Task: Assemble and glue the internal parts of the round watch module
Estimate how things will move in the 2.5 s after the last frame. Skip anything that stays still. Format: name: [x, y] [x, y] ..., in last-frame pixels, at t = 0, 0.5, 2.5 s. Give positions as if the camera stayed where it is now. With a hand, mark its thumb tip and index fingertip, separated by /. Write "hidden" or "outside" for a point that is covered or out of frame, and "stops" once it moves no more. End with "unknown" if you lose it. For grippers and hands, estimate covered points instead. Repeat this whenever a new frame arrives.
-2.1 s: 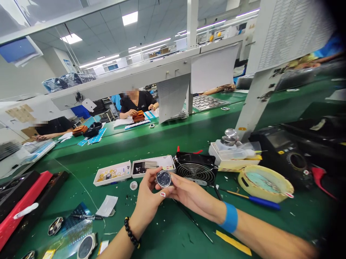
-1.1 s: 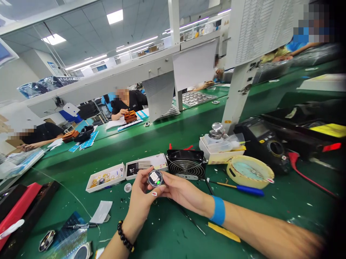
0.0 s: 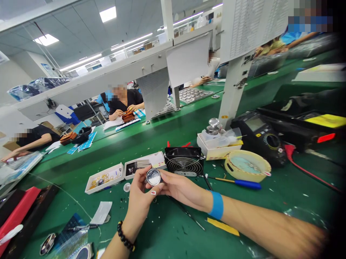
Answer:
right hand: [161, 171]/[149, 176] [157, 175]/[149, 170] [93, 177]/[92, 177]

